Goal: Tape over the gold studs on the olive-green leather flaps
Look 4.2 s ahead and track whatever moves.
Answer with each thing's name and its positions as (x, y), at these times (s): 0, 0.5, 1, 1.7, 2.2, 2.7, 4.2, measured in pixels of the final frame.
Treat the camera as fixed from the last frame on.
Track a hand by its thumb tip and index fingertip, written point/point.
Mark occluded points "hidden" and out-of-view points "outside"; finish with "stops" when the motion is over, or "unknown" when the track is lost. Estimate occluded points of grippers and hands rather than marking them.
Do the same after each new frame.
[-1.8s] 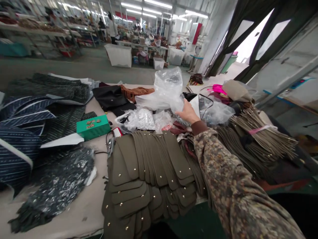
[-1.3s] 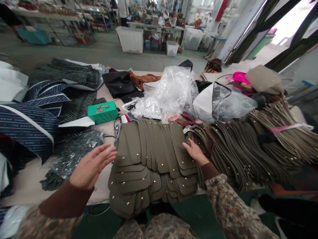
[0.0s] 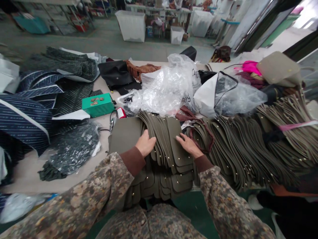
smaller stack of olive studded leather flaps: (164, 141) (168, 136) (187, 144) (171, 151) stops
left hand: (155, 138)/(154, 131) (174, 142)/(166, 134) unknown
right hand: (176, 137)/(180, 134) (176, 136)/(179, 133) (181, 129)/(178, 133) (175, 136)/(180, 132) stops

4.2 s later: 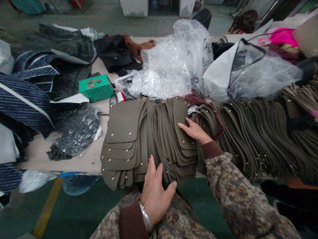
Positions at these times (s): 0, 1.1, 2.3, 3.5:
left hand: (171, 183)/(163, 164) (174, 195)/(166, 166) (172, 176)/(166, 166) (178, 132)/(180, 127)
right hand: (178, 124)/(186, 119) (178, 124)/(185, 119) (179, 124)/(185, 119) (186, 121)/(187, 118)

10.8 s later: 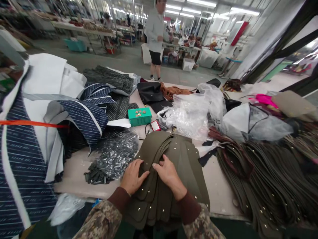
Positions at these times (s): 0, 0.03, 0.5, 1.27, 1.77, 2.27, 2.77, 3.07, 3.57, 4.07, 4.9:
larger stack of olive studded leather flaps: (164, 176) (164, 176) (157, 175) (148, 165) (139, 166) (147, 178) (158, 175) (165, 169) (178, 171) (180, 171) (165, 166)
left hand: (148, 171)/(145, 163) (148, 172)/(145, 163) (141, 171)/(141, 163) (131, 170)/(127, 159) (124, 165)/(117, 158) (127, 169)/(127, 164) (141, 169)/(139, 164) (154, 163)/(150, 158) (171, 161)/(158, 153) (170, 162)/(161, 158) (150, 173)/(140, 164)

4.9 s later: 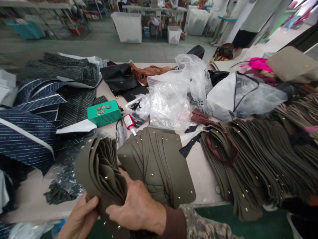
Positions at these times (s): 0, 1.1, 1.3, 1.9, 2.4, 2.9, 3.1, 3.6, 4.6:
larger stack of olive studded leather flaps: (127, 176) (166, 176) (165, 176) (166, 173) (168, 163) (168, 163) (161, 171) (168, 170) (172, 183)
right hand: (107, 211)/(109, 178) (184, 160)/(186, 152) (185, 159)/(186, 152) (182, 158)/(183, 152) (182, 158)/(183, 153) (183, 158)/(185, 154) (181, 158)/(182, 152) (183, 157)/(179, 153) (189, 171)/(178, 164)

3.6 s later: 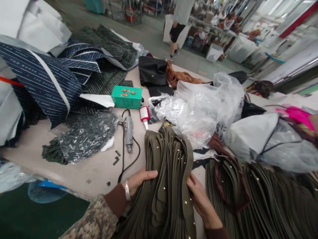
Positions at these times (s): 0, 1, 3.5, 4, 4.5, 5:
larger stack of olive studded leather flaps: (166, 183) (167, 201) hidden hidden hidden hidden
left hand: (159, 175)/(163, 169) (154, 193)/(162, 190) unknown
right hand: (187, 177)/(182, 169) (192, 197)/(179, 181) unknown

